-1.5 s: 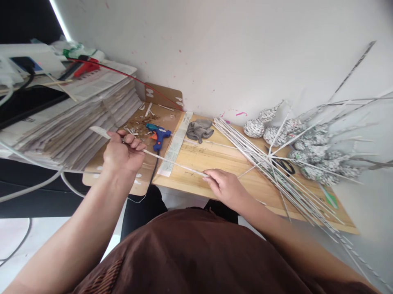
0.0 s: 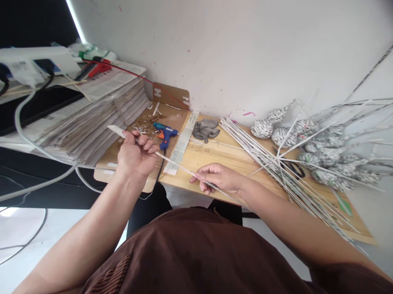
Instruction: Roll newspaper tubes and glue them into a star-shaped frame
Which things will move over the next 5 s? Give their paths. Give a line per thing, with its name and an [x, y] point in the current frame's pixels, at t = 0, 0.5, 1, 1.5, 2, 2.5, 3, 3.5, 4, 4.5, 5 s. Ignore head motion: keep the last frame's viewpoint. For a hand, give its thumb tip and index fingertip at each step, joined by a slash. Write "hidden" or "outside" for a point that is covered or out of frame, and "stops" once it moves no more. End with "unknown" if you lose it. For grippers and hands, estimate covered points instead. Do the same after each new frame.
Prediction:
rolled newspaper tube: [179, 167] [180, 168] [172, 163] [175, 163] [178, 166] [184, 168] [189, 176] [183, 173] [184, 177] [182, 180] [183, 181]
left hand: [125, 129]/[136, 135] [126, 129]/[138, 136] [110, 126]/[124, 133] [110, 127]/[121, 132] [113, 128]/[124, 132] [123, 132]/[134, 137] [130, 133]/[139, 137] stops
right hand: [195, 175]/[193, 184] [185, 173]/[186, 181] [200, 181]/[200, 179] [217, 180]/[218, 193] [208, 181]/[210, 188] [196, 176]/[197, 182] [188, 177]/[188, 188] [180, 174]/[184, 182] [174, 171]/[176, 182] [171, 167]/[175, 179] [175, 170]/[178, 187]

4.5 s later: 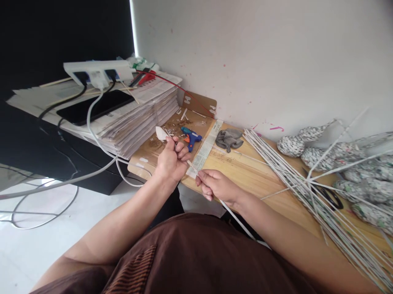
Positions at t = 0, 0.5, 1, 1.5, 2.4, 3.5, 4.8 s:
right hand: [198, 172]/[200, 184] [203, 175]/[202, 192] [205, 172]/[199, 187] [193, 168]/[193, 178] [198, 172]/[198, 183] [195, 172]/[196, 180] [194, 164]/[196, 176]

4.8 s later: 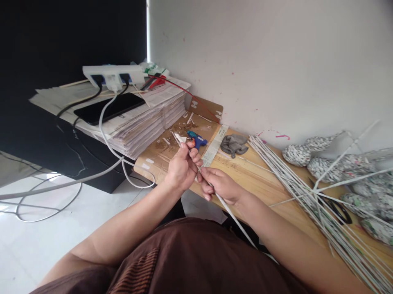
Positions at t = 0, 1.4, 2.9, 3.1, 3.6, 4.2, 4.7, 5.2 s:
left hand: [184, 142]/[191, 146] [193, 145]/[199, 149] [196, 151]/[201, 157] [195, 151]/[201, 158] [195, 154]/[200, 161] stops

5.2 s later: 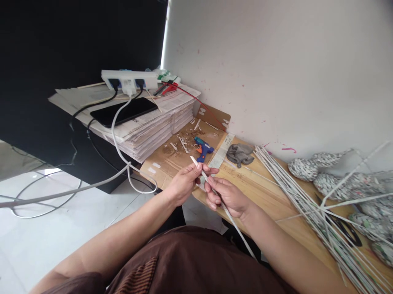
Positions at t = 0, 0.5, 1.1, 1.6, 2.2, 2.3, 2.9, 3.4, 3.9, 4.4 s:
rolled newspaper tube: [223, 206] [218, 205] [212, 206] [202, 200] [199, 196] [197, 196] [201, 198] [207, 198] stops
blue hot glue gun: [204, 148] [204, 148] [204, 148] [203, 147] [208, 142] [201, 145] [215, 150] [228, 162] [232, 165] [233, 170]
left hand: [204, 165]/[208, 171] [203, 166]/[207, 169] [200, 170]/[197, 170] [186, 168]/[185, 169] [179, 162]/[180, 161] [178, 163]/[179, 162] [180, 162]/[181, 161] [187, 160]/[189, 159] [192, 159]/[193, 158] [194, 159]/[197, 158]
right hand: [209, 176]/[208, 190] [212, 168]/[211, 166] [198, 161]/[201, 166] [196, 152]/[204, 160] [205, 146]/[200, 153] [204, 147]/[197, 156] [213, 166]/[207, 168] [222, 182]/[218, 179] [227, 179]/[222, 181] [225, 187]/[222, 192]

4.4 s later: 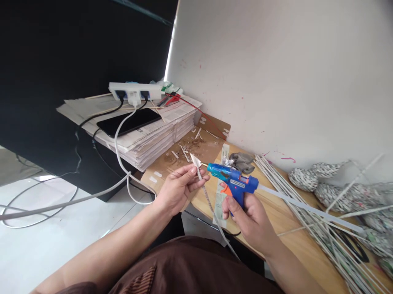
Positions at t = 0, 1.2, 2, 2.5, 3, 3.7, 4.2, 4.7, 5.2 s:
blue hot glue gun: [235, 182] [231, 185] [229, 184] [229, 185] [225, 186] [227, 187] [223, 186] stops
right hand: [228, 199]/[224, 204] [223, 202]/[219, 189] [222, 201]/[218, 194] [222, 201]/[222, 198] [221, 201]/[222, 197] [223, 202]/[222, 197] [220, 201]/[220, 200] [222, 199]/[223, 198] [217, 202]/[219, 203]

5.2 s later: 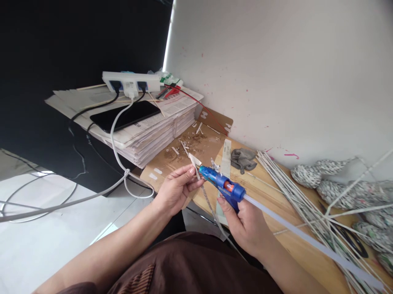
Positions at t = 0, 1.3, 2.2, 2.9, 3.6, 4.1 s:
rolled newspaper tube: [211, 211] [198, 204] [227, 197] [236, 205] [236, 215] [242, 229]
blue hot glue gun: [225, 185] [201, 148] [209, 151] stops
left hand: [196, 169]/[196, 167] [184, 168]/[184, 167] [202, 167]/[203, 164] [207, 173]/[208, 171] [209, 181]/[206, 180] [214, 184]/[212, 184]
right hand: [221, 201]/[222, 201] [196, 151]/[195, 151] [216, 183]/[218, 190] [223, 190]/[218, 192] [221, 196]/[216, 202] [226, 201]/[223, 214]

